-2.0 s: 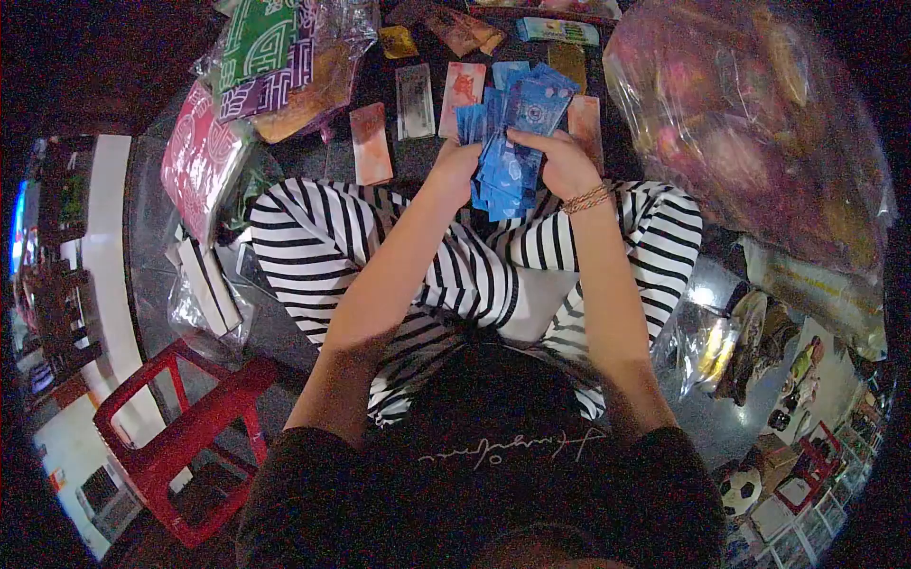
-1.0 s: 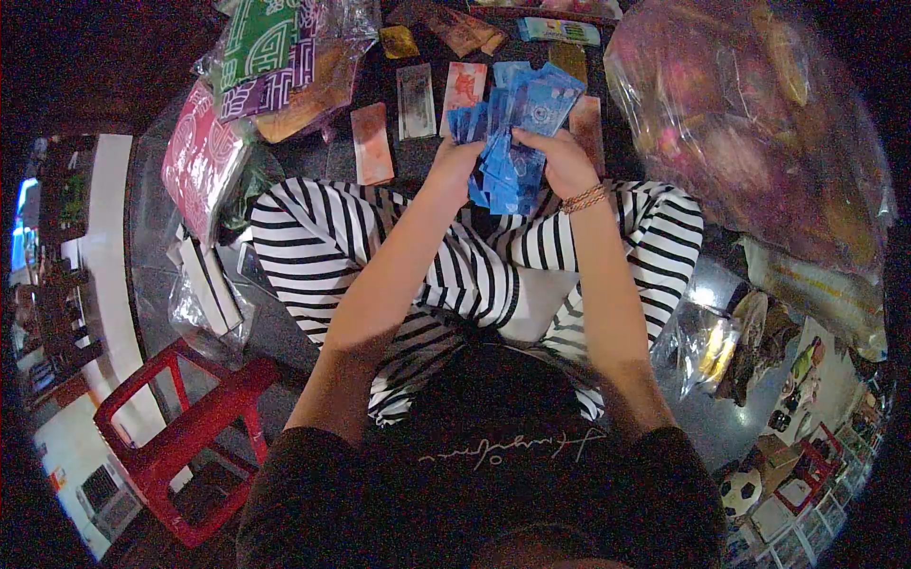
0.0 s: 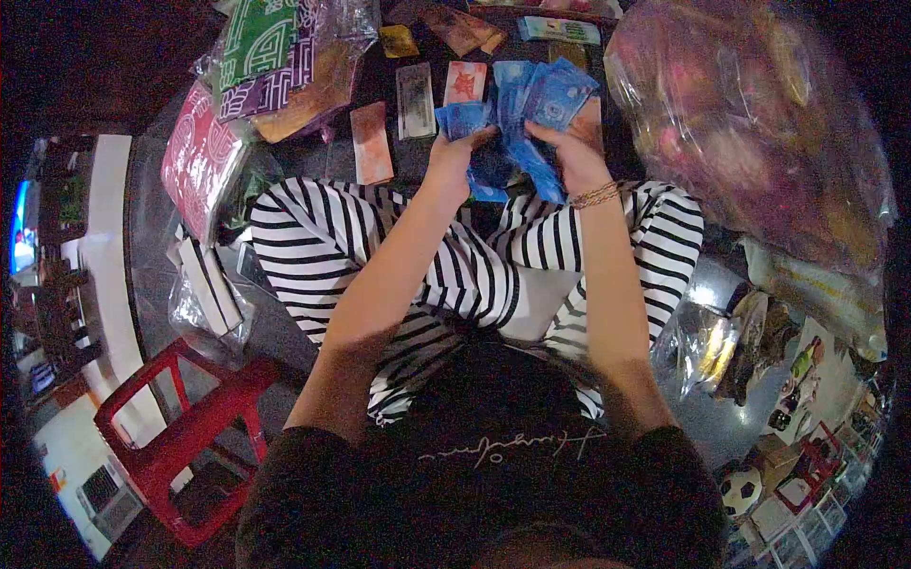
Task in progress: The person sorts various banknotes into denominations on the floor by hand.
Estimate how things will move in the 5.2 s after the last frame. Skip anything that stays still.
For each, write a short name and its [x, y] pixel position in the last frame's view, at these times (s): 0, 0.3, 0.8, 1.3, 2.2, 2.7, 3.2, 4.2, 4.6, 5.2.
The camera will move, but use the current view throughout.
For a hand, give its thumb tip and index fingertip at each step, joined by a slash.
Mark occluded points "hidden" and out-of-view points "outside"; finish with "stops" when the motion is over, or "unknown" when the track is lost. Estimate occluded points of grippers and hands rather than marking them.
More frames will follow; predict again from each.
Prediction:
left hand: [489, 131]/[486, 119] [487, 130]/[481, 116] [489, 131]/[483, 116] [501, 144]/[503, 139] [498, 135]/[496, 123] [480, 136]/[477, 123] [494, 139]/[496, 125] [489, 139]/[492, 131] [487, 151]/[493, 138] [498, 146]/[500, 135]
right hand: [531, 124]/[524, 114] [520, 131]/[515, 118] [522, 130]/[516, 118] [526, 133]/[530, 127] [547, 113]/[560, 91] [553, 109]/[552, 87] [515, 127]/[512, 114] [542, 113]/[542, 96] [509, 136]/[508, 125] [528, 120]/[533, 106]

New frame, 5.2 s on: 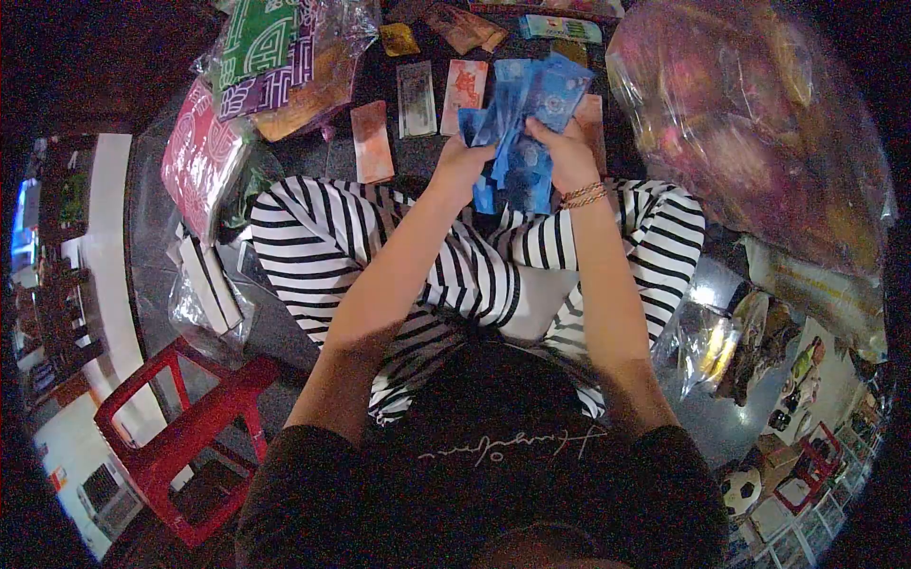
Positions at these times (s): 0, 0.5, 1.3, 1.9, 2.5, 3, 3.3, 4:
stack of blue banknotes: [522, 132] [578, 120] [507, 143] [508, 142] [525, 129] [527, 130] [517, 131] [515, 126]
left hand: [500, 146]/[502, 135] [484, 128]/[481, 128] [492, 135]/[489, 118] [494, 144]/[488, 119] [500, 135]/[497, 118] [503, 141]/[502, 120] [494, 137]/[491, 117] [483, 131]/[479, 117]
right hand: [531, 120]/[535, 106] [589, 115]/[595, 98] [511, 132]/[505, 123] [511, 136]/[503, 129] [541, 119]/[537, 109] [539, 119]/[537, 109] [530, 121]/[527, 109] [531, 135]/[526, 119]

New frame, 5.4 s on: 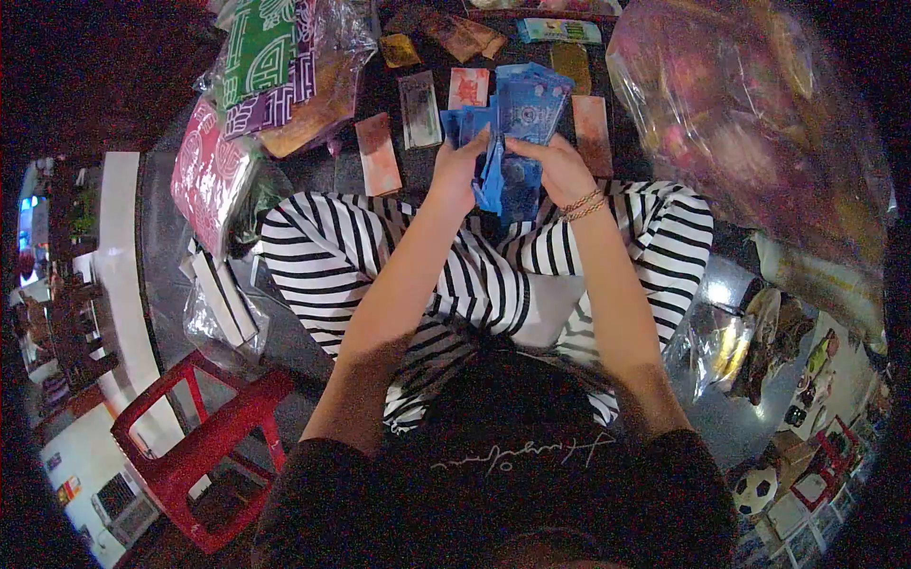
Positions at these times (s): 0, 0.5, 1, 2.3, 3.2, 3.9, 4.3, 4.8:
stack of blue banknotes: [510, 138] [513, 142] [514, 144] [503, 152] [508, 147] [503, 157] [514, 147] [521, 138]
left hand: [486, 127]/[487, 122] [479, 140]/[481, 131] [496, 154]/[497, 140] [482, 140]/[485, 129] [473, 126]/[480, 127] [482, 141]/[479, 132] [496, 145]/[494, 131] [463, 125]/[478, 130]
right hand: [514, 141]/[508, 127] [518, 143]/[508, 133] [515, 145]/[509, 133] [513, 148]/[502, 140] [509, 144]/[508, 126] [505, 148]/[498, 139] [519, 143]/[508, 128] [542, 126]/[537, 114]

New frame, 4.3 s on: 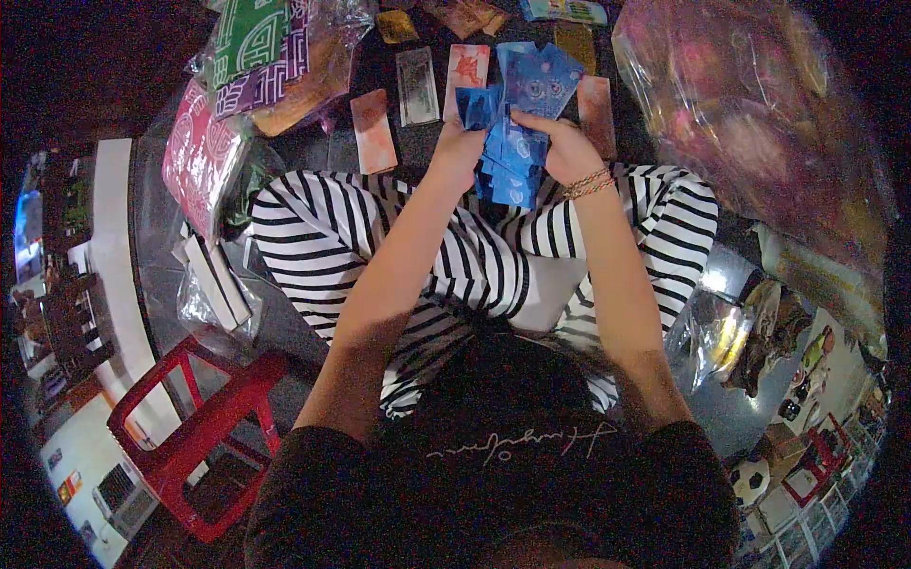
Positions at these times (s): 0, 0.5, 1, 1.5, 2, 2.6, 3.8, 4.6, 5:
stack of blue banknotes: [515, 125] [523, 115] [512, 122] [517, 115] [508, 123] [522, 117] [500, 115] [503, 139] [508, 141]
left hand: [496, 122]/[495, 108] [462, 101]/[478, 107] [481, 118]/[481, 106] [477, 101]/[479, 101] [482, 106]/[482, 103] [470, 92]/[497, 97] [462, 107]/[460, 57] [470, 149]/[473, 121] [461, 149]/[457, 126]
right hand: [521, 120]/[510, 105] [546, 104]/[540, 91] [511, 121]/[504, 112] [523, 112]/[521, 98] [513, 119]/[504, 107] [525, 117]/[521, 101] [549, 131]/[548, 111] [542, 148]/[537, 128] [557, 151]/[551, 128]

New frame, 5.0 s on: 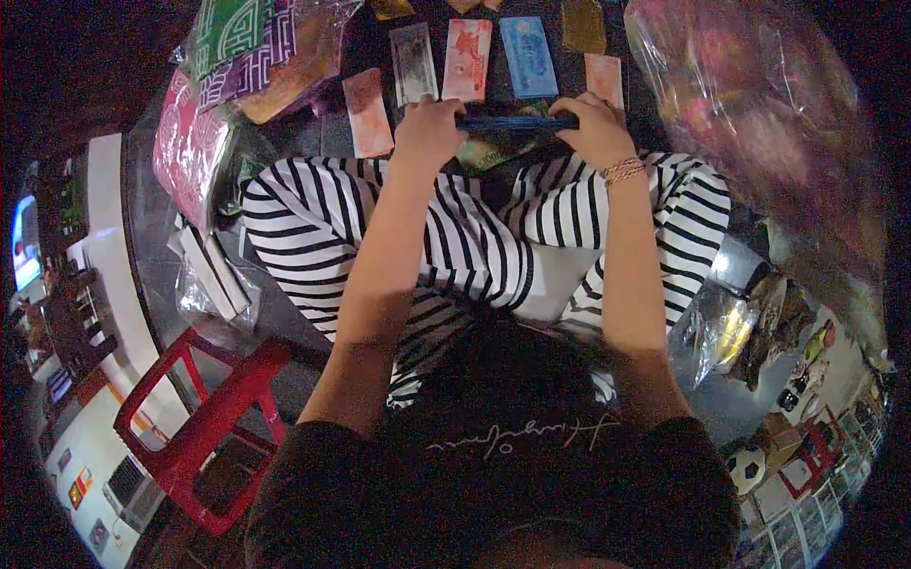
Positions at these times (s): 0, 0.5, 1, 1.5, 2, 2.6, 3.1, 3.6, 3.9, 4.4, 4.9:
stack of blue banknotes: [512, 122] [514, 106] [509, 111] [510, 122] [508, 118] [511, 109] [512, 106] [517, 111] [516, 112] [516, 111] [510, 74]
left hand: [461, 131]/[457, 106] [471, 129]/[464, 100] [466, 133]/[461, 97] [456, 135]/[452, 106] [467, 139]/[467, 102] [480, 133]/[475, 95] [477, 120]/[475, 97] [473, 123]/[470, 103] [472, 123]/[469, 103] [477, 123]/[470, 103] [471, 70]/[468, 69]
right hand: [564, 134]/[559, 110] [556, 121]/[554, 103] [546, 128]/[544, 105] [552, 134]/[543, 112] [543, 129]/[536, 107] [543, 122]/[537, 100] [542, 123]/[538, 103] [556, 126]/[555, 106] [553, 127]/[549, 107] [551, 124]/[550, 104] [544, 103]/[547, 81]

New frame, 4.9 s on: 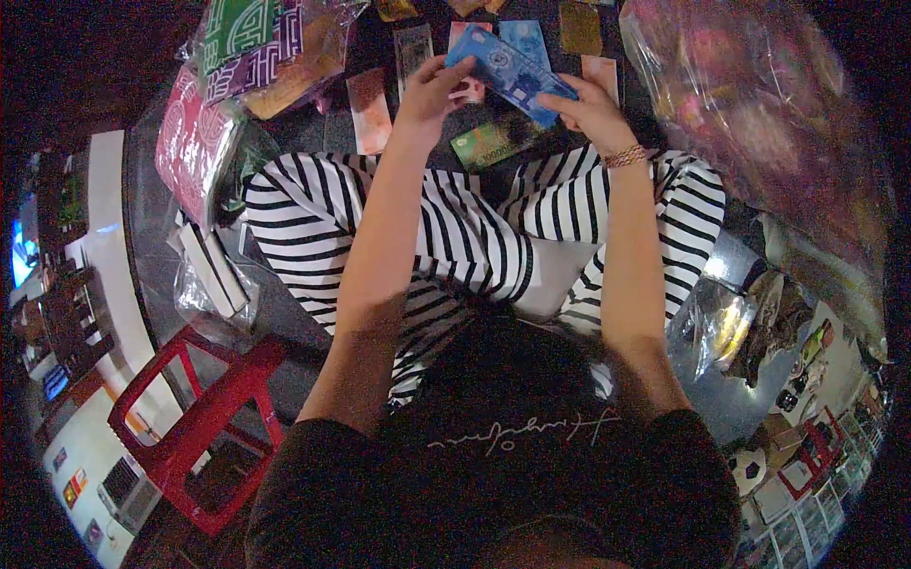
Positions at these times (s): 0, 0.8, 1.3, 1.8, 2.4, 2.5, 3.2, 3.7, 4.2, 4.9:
stack of blue banknotes: [510, 73] [385, 84] [367, 114] [365, 109] [370, 109] stops
stack of green banknotes: [500, 141] [500, 141] [500, 141] [507, 138] [508, 139] [507, 140] [508, 148] [498, 129] [497, 127] [490, 124]
left hand: [473, 68]/[470, 67] [371, 69]/[362, 62] [366, 105]/[363, 102] [364, 104]/[360, 97] [392, 103]/[344, 70] [394, 101]/[345, 70] [390, 100]/[341, 73] [392, 102]/[341, 71] [385, 110]/[350, 73] [394, 108]/[347, 74]
right hand: [542, 100]/[545, 80] [535, 85]/[530, 81] [543, 83]/[536, 80] [528, 115]/[530, 97] [517, 147]/[504, 114] [516, 148]/[502, 114] [517, 153]/[513, 126] [511, 135]/[505, 114] [514, 127]/[503, 114] [505, 129]/[496, 112]

